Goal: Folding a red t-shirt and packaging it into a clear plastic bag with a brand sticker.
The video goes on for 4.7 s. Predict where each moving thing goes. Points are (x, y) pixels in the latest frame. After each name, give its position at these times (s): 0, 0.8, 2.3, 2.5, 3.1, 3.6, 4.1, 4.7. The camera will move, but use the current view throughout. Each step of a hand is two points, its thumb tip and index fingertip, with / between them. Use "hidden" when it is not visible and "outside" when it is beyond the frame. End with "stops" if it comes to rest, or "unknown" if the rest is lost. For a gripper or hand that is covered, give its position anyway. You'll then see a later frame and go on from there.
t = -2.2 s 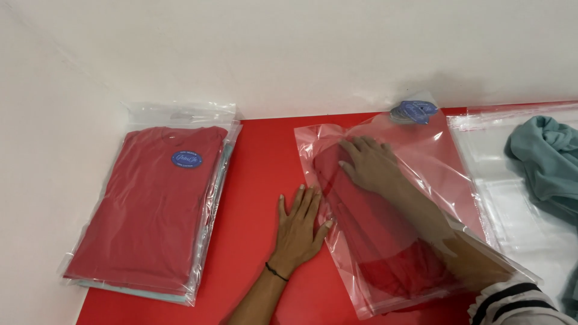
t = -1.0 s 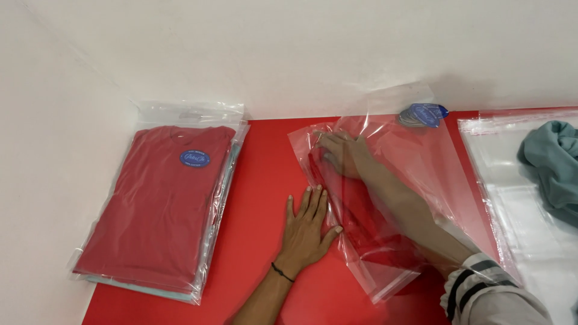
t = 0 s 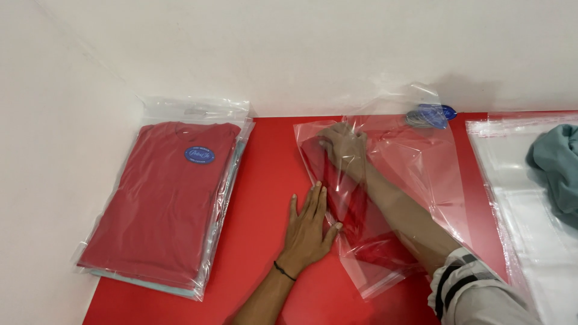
red t-shirt: (357, 206) (361, 205) (349, 195) stops
left hand: (341, 226)/(325, 189) (350, 260)/(323, 239) (339, 270)/(322, 241) (336, 243)/(319, 241) (327, 234)/(323, 239) (331, 234)/(311, 252) (320, 238)/(319, 247) (316, 227)/(316, 232)
right hand: (321, 144)/(318, 137) (333, 182)/(323, 162) (345, 244)/(339, 206) (349, 259)/(345, 214) (349, 271)/(342, 221) (351, 277)/(341, 222) (350, 276)/(333, 236) (341, 271)/(331, 228)

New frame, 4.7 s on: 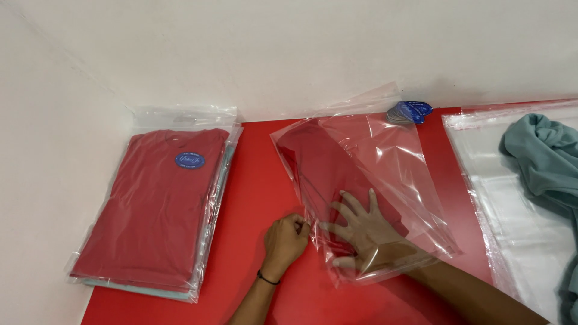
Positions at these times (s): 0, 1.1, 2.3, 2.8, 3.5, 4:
left hand: (305, 224)/(305, 230) (307, 219)/(306, 236) (305, 220)/(297, 240) stops
right hand: (329, 264)/(319, 224) (360, 244)/(339, 217) (351, 252)/(339, 223) (362, 211)/(354, 212) (365, 202)/(351, 210) (353, 233)/(334, 236)

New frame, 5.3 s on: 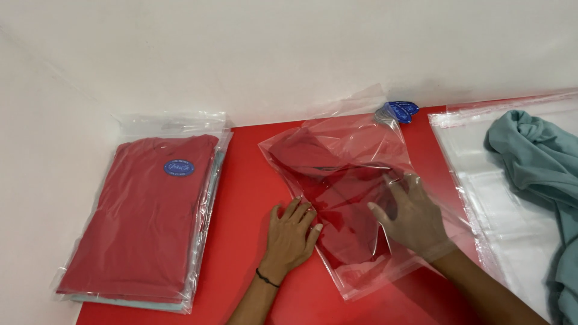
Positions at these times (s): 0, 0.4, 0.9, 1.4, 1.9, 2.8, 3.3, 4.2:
red t-shirt: (343, 199) (356, 207) (360, 216) (353, 213) (351, 208) stops
clear plastic bag: (358, 191) (363, 202) (364, 208) (359, 205) stops
left hand: (318, 224)/(314, 212) (326, 236)/(323, 237) (312, 225)/(312, 226) (304, 222)/(305, 222) (308, 224)/(306, 222) (311, 229)/(307, 224) (301, 217)/(298, 206) (294, 212)/(266, 191)
right hand: (372, 206)/(384, 176) (402, 191)/(405, 180) (363, 222)/(343, 206) (334, 180)/(333, 157) (317, 165)/(311, 147) (304, 151)/(309, 127) (304, 156)/(309, 127) (310, 171)/(307, 138)

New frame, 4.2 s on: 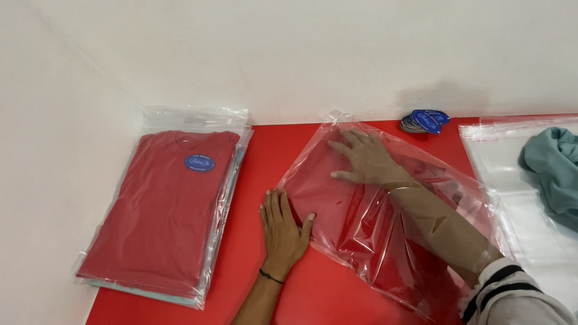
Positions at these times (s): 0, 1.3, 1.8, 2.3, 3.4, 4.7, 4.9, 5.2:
red t-shirt: (370, 213) (374, 215) (369, 214) (369, 215) (367, 212) (362, 205) stops
left hand: (313, 216)/(286, 192) (312, 213)/(296, 198) (306, 211)/(294, 203) (304, 210)/(292, 193) (305, 210)/(292, 192) (309, 216)/(286, 201) stops
right hand: (332, 175)/(331, 141) (341, 171)/(341, 142) (317, 158)/(311, 134) (319, 178)/(317, 147) (314, 167)/(313, 135) (416, 161)/(417, 161) (415, 161)/(411, 160) (426, 158)/(420, 155)

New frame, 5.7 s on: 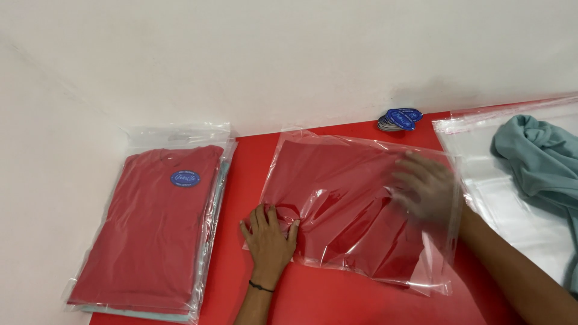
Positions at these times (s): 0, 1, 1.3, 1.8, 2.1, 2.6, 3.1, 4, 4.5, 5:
red t-shirt: (347, 206) (347, 206) (345, 206) (346, 206) (347, 206) (347, 208) (346, 209) (344, 209) (343, 210) (353, 218)
clear plastic bag: (354, 208) (355, 209) (353, 208) (353, 208) (353, 208) (353, 210) (353, 211) (352, 210) (352, 211) (360, 218)
left hand: (296, 221)/(272, 207) (295, 221)/(286, 199) (295, 221)/(286, 199) (294, 221)/(286, 199) (294, 221)/(285, 199) (294, 221)/(285, 199) (293, 221)/(283, 199) (293, 221)/(283, 200) (294, 222)/(283, 202) (279, 205)/(276, 200)
right hand: (390, 197)/(393, 177) (388, 188)/(388, 162) (388, 178)/(397, 154) (382, 175)/(394, 149) (365, 195)/(374, 163) (369, 223)/(377, 182) (399, 231)/(405, 190) (383, 172)/(395, 148) (393, 180)/(406, 156) (385, 148)/(388, 144)

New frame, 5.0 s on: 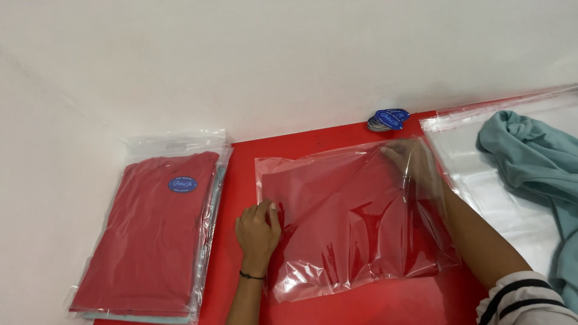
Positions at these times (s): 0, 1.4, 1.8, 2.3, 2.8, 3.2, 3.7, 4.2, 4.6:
blue oval brand sticker: (389, 119) (389, 119) (389, 119) (389, 119) (389, 119) (389, 119) (425, 108) (440, 146) (433, 159)
left hand: (275, 206)/(272, 202) (282, 198)/(278, 182) (282, 198)/(277, 183) (282, 196)/(277, 181) (281, 195)/(276, 181) (281, 195)/(276, 181) (282, 194)/(279, 180) (294, 196)/(292, 184) (330, 213)/(322, 185)
right hand: (375, 147)/(379, 144) (383, 136)/(385, 132) (383, 136)/(388, 134) (375, 167)/(374, 145) (427, 120)/(424, 114) (397, 121)/(402, 129) (435, 116)/(434, 121) (452, 154)/(450, 162) (448, 167)/(450, 176)

